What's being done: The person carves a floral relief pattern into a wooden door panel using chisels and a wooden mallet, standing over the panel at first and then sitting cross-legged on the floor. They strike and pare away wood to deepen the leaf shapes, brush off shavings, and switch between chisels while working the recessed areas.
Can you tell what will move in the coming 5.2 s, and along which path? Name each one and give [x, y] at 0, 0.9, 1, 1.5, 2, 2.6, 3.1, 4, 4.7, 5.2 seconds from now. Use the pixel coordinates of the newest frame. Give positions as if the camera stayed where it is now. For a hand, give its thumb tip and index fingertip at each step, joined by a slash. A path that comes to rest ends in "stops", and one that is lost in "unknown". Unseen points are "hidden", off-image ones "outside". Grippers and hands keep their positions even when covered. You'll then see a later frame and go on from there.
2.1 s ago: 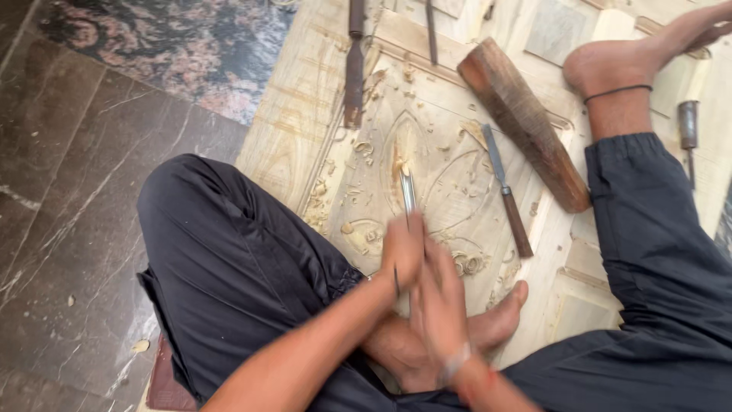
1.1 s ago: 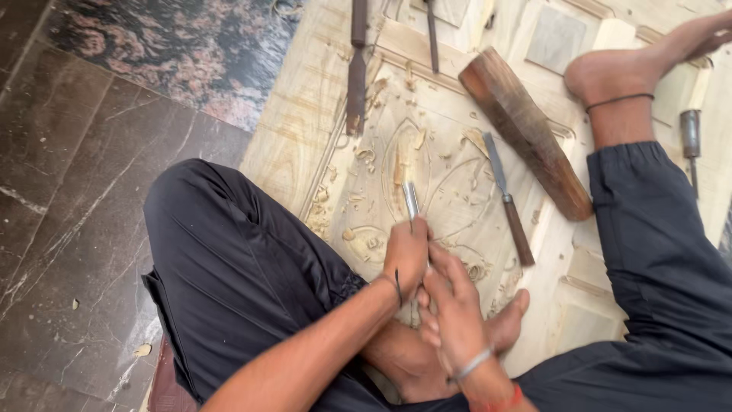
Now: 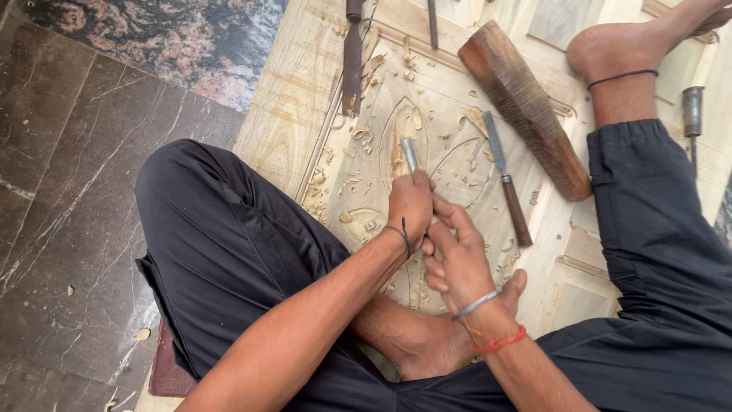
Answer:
steel gouge with wooden handle: [421, 200] [417, 219] [414, 209] [420, 173] [415, 201] [416, 185] [416, 181] [418, 165] [416, 183] [415, 170]
left hand: [419, 181]/[433, 200] [415, 185]/[424, 211] [416, 175]/[424, 202] [418, 163]/[429, 184] [417, 154]/[425, 180] [416, 160]/[424, 181] [415, 154]/[422, 176] [415, 148]/[424, 170] stops
right hand: [428, 234]/[421, 210] [422, 240]/[417, 213] [420, 230]/[418, 205] [423, 212]/[421, 187] [422, 211]/[417, 189] [423, 211]/[417, 189] [419, 207]/[415, 187] [418, 198]/[414, 178] [419, 198]/[415, 175] [418, 206]/[417, 182]

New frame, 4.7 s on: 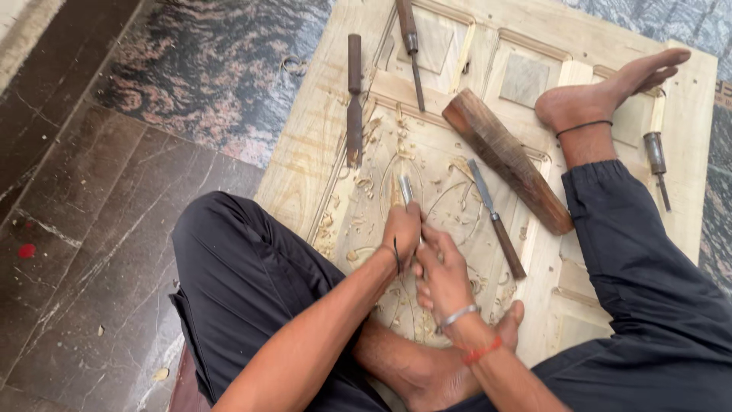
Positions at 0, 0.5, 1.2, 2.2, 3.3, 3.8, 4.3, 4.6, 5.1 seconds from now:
steel gouge with wooden handle: [416, 227] [415, 215] [426, 298] [427, 305] [429, 295] [424, 300] [423, 286] stops
left hand: [416, 195]/[425, 215] [414, 194]/[423, 213] [422, 259]/[435, 271] [420, 278]/[433, 295] [423, 271]/[435, 287] [419, 254]/[431, 277] stops
right hand: [419, 239]/[414, 219] [418, 247]/[416, 225] [431, 327]/[433, 291] [435, 342]/[434, 298] [435, 339]/[435, 292] [424, 329]/[428, 287] [425, 319]/[429, 276] [427, 315]/[429, 274] [428, 323]/[429, 281]

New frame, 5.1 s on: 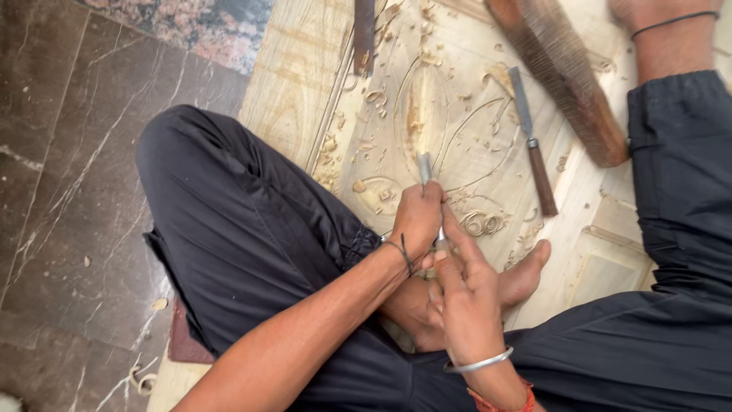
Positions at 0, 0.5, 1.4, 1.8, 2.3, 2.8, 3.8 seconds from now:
steel gouge with wooden handle: [438, 222] [438, 215] [436, 214] [438, 218] [436, 193] [437, 218] [435, 188]
left hand: [433, 186]/[446, 207] [433, 183]/[445, 201] [437, 157]/[446, 185] [435, 158]/[444, 184] [431, 167]/[442, 190] [434, 166]/[445, 190] [433, 151]/[443, 173]
right hand: [440, 258]/[444, 213] [440, 253]/[442, 211] [436, 235]/[440, 192] [440, 241]/[441, 199] [437, 235]/[442, 193] [438, 249]/[440, 204] [438, 227]/[441, 186]

